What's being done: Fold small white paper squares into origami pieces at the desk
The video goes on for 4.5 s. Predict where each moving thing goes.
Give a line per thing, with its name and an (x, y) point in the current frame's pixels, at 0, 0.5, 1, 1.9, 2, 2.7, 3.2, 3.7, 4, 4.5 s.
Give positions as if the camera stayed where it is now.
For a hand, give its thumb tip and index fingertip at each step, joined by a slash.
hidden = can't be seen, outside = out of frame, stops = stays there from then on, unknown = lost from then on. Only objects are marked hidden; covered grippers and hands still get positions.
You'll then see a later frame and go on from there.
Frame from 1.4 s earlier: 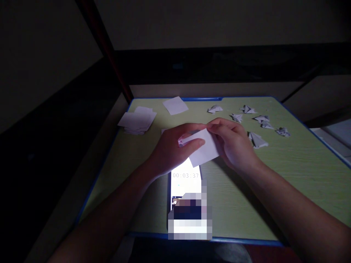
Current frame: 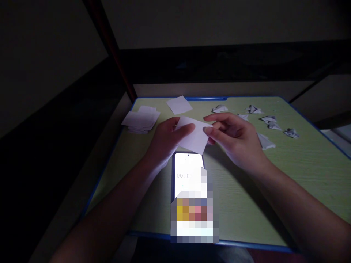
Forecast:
small white paper square: (194, 134) (197, 135) (198, 132) (199, 133) (200, 133) (200, 131) (195, 127) (199, 135) (202, 137) (203, 136)
left hand: (199, 127)/(192, 126) (200, 128)/(200, 129) (198, 126)/(204, 123) (202, 127)/(203, 124) (202, 126)/(204, 124) (200, 124)/(202, 122) (200, 126)/(195, 122) (201, 131)/(203, 117) (204, 133)/(205, 119) (204, 134)/(206, 119)
right hand: (204, 130)/(206, 124) (208, 128)/(207, 119) (194, 161)/(203, 112) (191, 158)/(202, 115) (191, 157)/(203, 116) (194, 156)/(204, 114) (208, 124)/(210, 131) (207, 126)/(210, 134) (210, 125)/(212, 133) (210, 124)/(214, 135)

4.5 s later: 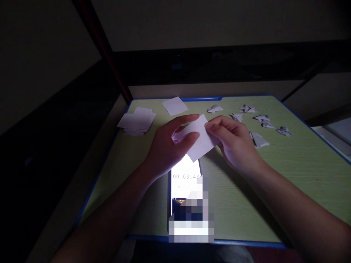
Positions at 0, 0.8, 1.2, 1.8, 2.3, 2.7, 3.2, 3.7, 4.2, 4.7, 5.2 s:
small white paper square: (198, 137) (186, 137) (186, 137) (186, 134) (188, 128) (192, 131) (192, 136) (193, 138) (195, 141) (197, 136) (196, 135)
left hand: (198, 135)/(200, 120) (187, 123)/(185, 131) (182, 119)/(181, 128) (181, 118)/(182, 127) (180, 113)/(184, 122) (186, 119)/(184, 126) (189, 120)/(196, 126) (192, 118)/(208, 128) (196, 123)/(210, 128) (197, 128)/(192, 134) (194, 127)/(188, 134)
right hand: (205, 126)/(209, 135) (193, 133)/(200, 143) (197, 129)/(206, 142) (203, 127)/(205, 136) (204, 125)/(207, 128) (204, 126)/(207, 129) (202, 131)/(203, 132) (202, 131)/(204, 132) (203, 134)/(205, 134) (201, 128)/(203, 132) (207, 121)/(210, 135)

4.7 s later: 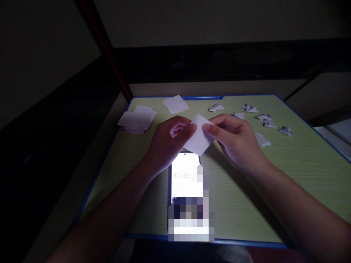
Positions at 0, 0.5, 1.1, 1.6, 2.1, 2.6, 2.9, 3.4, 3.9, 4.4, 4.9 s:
small white paper square: (199, 134) (197, 133) (199, 136) (199, 135) (205, 129) (202, 125) (208, 127) (209, 131) (203, 131) stops
left hand: (199, 127)/(194, 132) (195, 125)/(189, 132) (195, 127)/(184, 138) (200, 129)/(192, 139) (201, 127)/(194, 142) (196, 124)/(187, 133) (207, 132)/(194, 141) (212, 134)/(200, 145) (204, 135)/(197, 142) (201, 133)/(194, 140) (198, 131)/(190, 140)
right hand: (202, 127)/(205, 131) (209, 120)/(211, 134) (212, 121)/(214, 134) (211, 115)/(216, 139) (215, 113)/(211, 135) (210, 116)/(207, 132) (208, 118)/(204, 127) (208, 121)/(202, 133) (214, 111)/(213, 134) (213, 111)/(215, 141) (212, 112)/(215, 144)

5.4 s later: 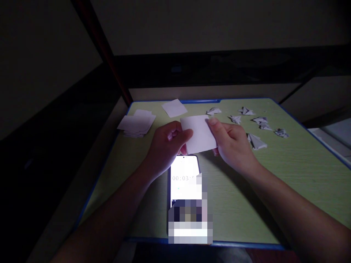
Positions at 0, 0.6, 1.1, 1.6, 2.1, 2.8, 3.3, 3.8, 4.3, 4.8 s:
small white paper square: (198, 134) (193, 129) (197, 128) (194, 125) (197, 127) (203, 131) (204, 131) (204, 129) (205, 130) (204, 132)
left hand: (194, 131)/(185, 142) (188, 128)/(179, 139) (195, 128)/(183, 138) (189, 123)/(183, 124) (192, 133)/(189, 115) (195, 137)/(198, 118) (196, 134)/(196, 121) (195, 135)/(194, 119) (197, 135)/(196, 122) (196, 137)/(197, 122)
right hand: (209, 117)/(213, 147) (213, 115)/(217, 137) (208, 120)/(214, 139) (197, 131)/(205, 138) (194, 137)/(197, 138) (199, 128)/(205, 138) (203, 123)/(204, 136) (204, 121)/(206, 134) (203, 122)/(204, 131) (200, 128)/(200, 129)

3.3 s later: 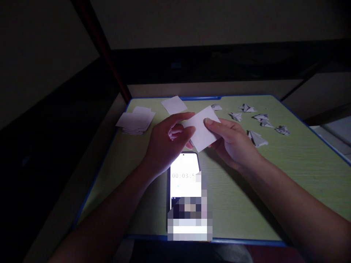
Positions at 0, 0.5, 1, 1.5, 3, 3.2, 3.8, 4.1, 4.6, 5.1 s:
small white paper square: (204, 129) (204, 127) (205, 128) (205, 130) (207, 131) (207, 131) (206, 133) (207, 134) (207, 133) (204, 136)
right hand: (203, 120)/(205, 134) (205, 118)/(206, 132) (204, 119)/(204, 129) (201, 125)/(200, 127) (207, 117)/(206, 127) (207, 117)/(206, 127) (201, 124)/(201, 126) (203, 122)/(203, 127) (204, 120)/(203, 126) (204, 124)/(203, 116)

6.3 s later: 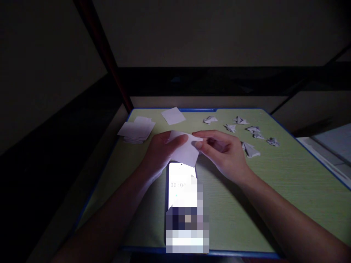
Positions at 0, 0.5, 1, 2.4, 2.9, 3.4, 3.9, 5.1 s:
small white paper square: (185, 148) (184, 146) (192, 144) (195, 132) (196, 130) (194, 125) (194, 124) (204, 134)
left hand: (191, 137)/(186, 140) (190, 136)/(187, 138) (190, 140)/(187, 145) (191, 140)/(190, 149) (192, 144)/(193, 151) (189, 139)/(187, 148) (187, 141)/(186, 148) (192, 151)/(192, 153)
right hand: (194, 144)/(192, 137) (194, 144)/(194, 133) (205, 133)/(208, 138) (191, 148)/(194, 151) (192, 145)/(195, 149) (195, 141)/(200, 147) (197, 139)/(203, 146) (195, 154)/(194, 152)

